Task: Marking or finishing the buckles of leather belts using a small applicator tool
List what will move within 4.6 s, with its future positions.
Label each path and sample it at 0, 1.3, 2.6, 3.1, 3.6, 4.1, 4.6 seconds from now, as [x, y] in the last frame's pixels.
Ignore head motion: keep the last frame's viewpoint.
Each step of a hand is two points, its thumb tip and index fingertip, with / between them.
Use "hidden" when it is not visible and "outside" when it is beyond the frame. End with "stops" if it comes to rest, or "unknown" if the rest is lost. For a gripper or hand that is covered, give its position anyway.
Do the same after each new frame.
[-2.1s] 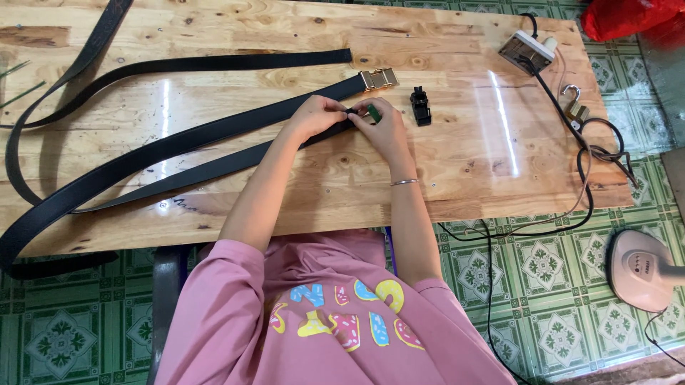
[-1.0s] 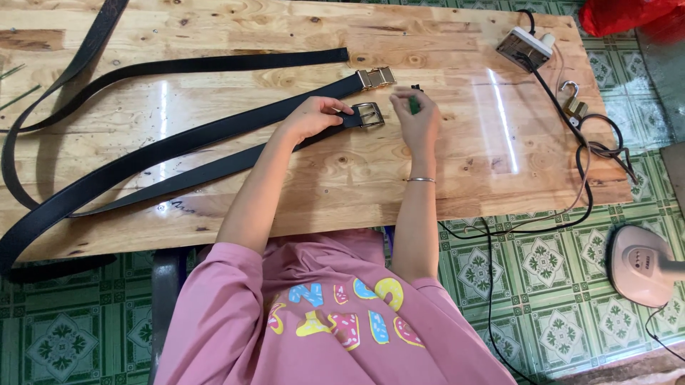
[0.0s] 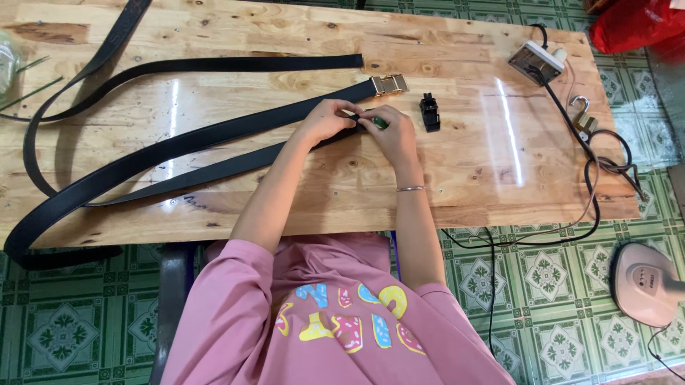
green-handled small screwdriver: [379, 122] [365, 126] [375, 131] [366, 134] [367, 135] [371, 130] [375, 128]
right hand: [359, 121]/[359, 115] [358, 127]/[358, 94] [362, 123]/[371, 97] [359, 126]/[361, 101] [355, 127]/[357, 104] [355, 126]/[354, 117] [358, 125]/[356, 121]

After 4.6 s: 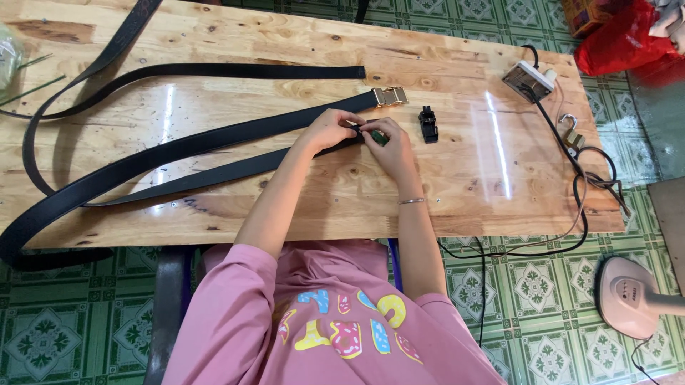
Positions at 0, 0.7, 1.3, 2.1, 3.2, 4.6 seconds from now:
green-handled small screwdriver: [379, 137] [376, 137] [376, 138] [375, 139] [397, 126] [393, 129]
right hand: [363, 134]/[361, 129] [359, 134]/[358, 128] [362, 132]/[359, 126] [361, 134]/[364, 130] [398, 120]/[388, 124] [394, 123]/[381, 127]

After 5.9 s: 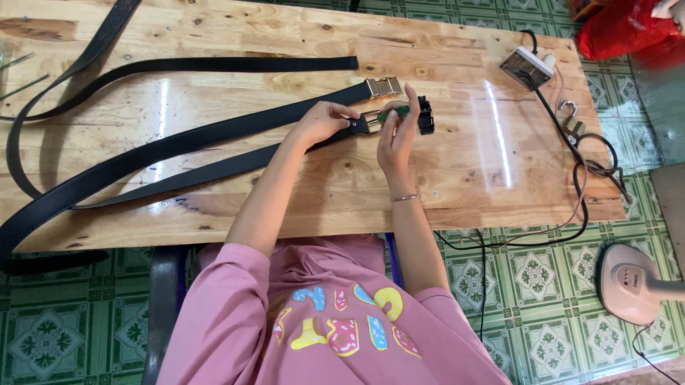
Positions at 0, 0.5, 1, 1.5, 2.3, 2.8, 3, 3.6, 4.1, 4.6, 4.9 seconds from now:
right hand: [396, 112]/[410, 87] [391, 111]/[401, 87] [393, 113]/[402, 88] [386, 112]/[399, 88] [388, 110]/[395, 91] [388, 108]/[400, 82] [387, 107]/[404, 85] [387, 108]/[399, 84] [386, 113]/[407, 87] [385, 109]/[404, 86] [387, 109]/[398, 83]

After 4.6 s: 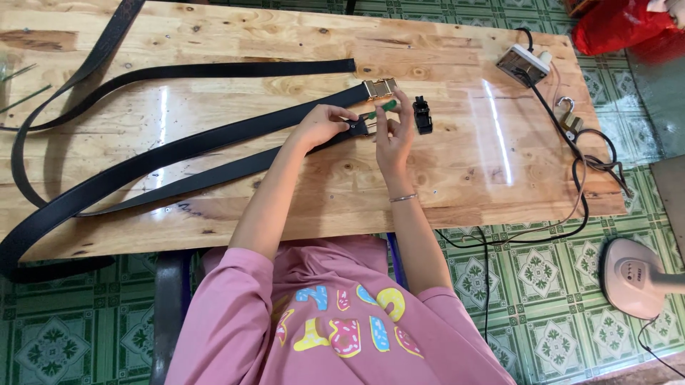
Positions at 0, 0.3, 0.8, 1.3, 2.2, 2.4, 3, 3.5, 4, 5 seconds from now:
right hand: [383, 109]/[401, 86] [385, 110]/[395, 83] [381, 110]/[391, 90] [388, 111]/[400, 82] [383, 112]/[395, 84] [374, 110]/[387, 91] [379, 112]/[385, 91] [378, 108]/[383, 87] [375, 112]/[382, 93] [378, 111]/[392, 88]

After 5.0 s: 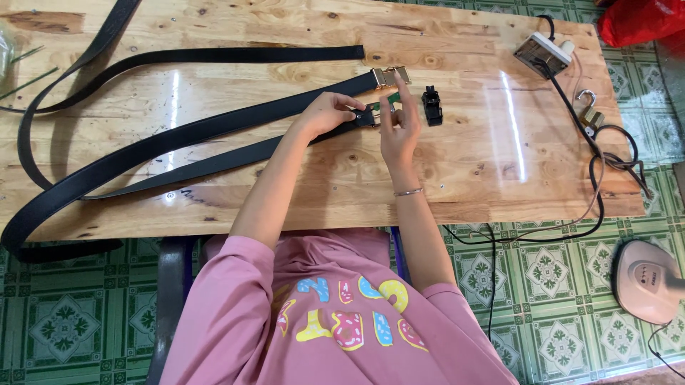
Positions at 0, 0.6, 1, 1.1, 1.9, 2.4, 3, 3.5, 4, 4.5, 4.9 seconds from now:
green-handled small screwdriver: [389, 101] [380, 100] [381, 99] [383, 102] [438, 108] [409, 108] [422, 108] [389, 128] [371, 137] stops
black clip buckle: [431, 106] [431, 106] [431, 106] [431, 106] [434, 99] [405, 95] [418, 95] [382, 106] [358, 116] stops
left hand: [355, 117]/[364, 108] [354, 116]/[363, 107] [354, 116]/[364, 107] [354, 116]/[364, 107] [367, 128]/[361, 117] [344, 112]/[348, 97] [332, 72]/[325, 57] [331, 110]/[314, 124] [310, 100]/[296, 118] [314, 103]/[300, 119] [318, 106]/[303, 122]
right hand: [385, 99]/[400, 75] [385, 104]/[397, 74] [378, 99]/[384, 83] [377, 99]/[385, 86] [415, 109]/[442, 101] [397, 99]/[413, 91] [413, 98]/[426, 97] [377, 117]/[388, 97] [352, 123]/[358, 105] [350, 123]/[353, 106] [353, 127]/[351, 108]

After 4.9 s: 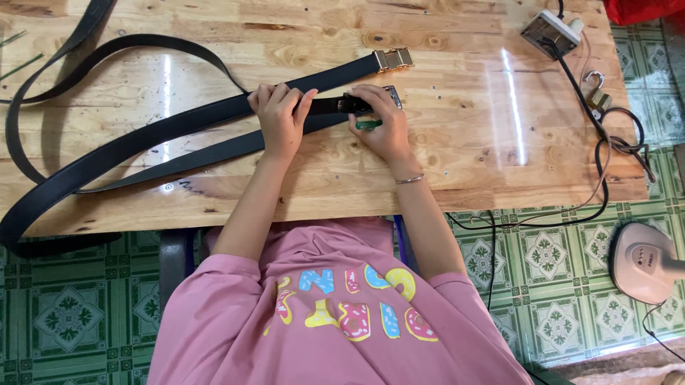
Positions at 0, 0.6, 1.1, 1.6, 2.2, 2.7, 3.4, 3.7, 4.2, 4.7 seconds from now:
green-handled small screwdriver: [368, 125] [365, 127] [364, 127] [362, 127] [355, 128] [353, 124] [353, 128] [357, 133] [352, 132] [357, 120]
black clip buckle: [353, 105] [349, 107] [348, 107] [346, 108] [337, 110] [337, 110] [338, 103] [338, 106] [335, 105] [352, 96]
left hand: [314, 90]/[299, 108] [312, 89]/[299, 108] [311, 87]/[300, 108] [325, 101]/[322, 103] [324, 104]/[323, 105] [322, 104]/[323, 104] [343, 110]/[335, 101] [348, 109]/[338, 101] [343, 104]/[336, 105] [346, 102]/[343, 72]
right hand: [351, 112]/[349, 92] [347, 116]/[346, 98] [346, 119]/[344, 99] [344, 118]/[343, 97] [337, 120]/[336, 101] [336, 121]/[335, 101] [337, 117]/[336, 99] [340, 117]/[341, 98] [341, 117]/[338, 100] [347, 102]/[346, 83]

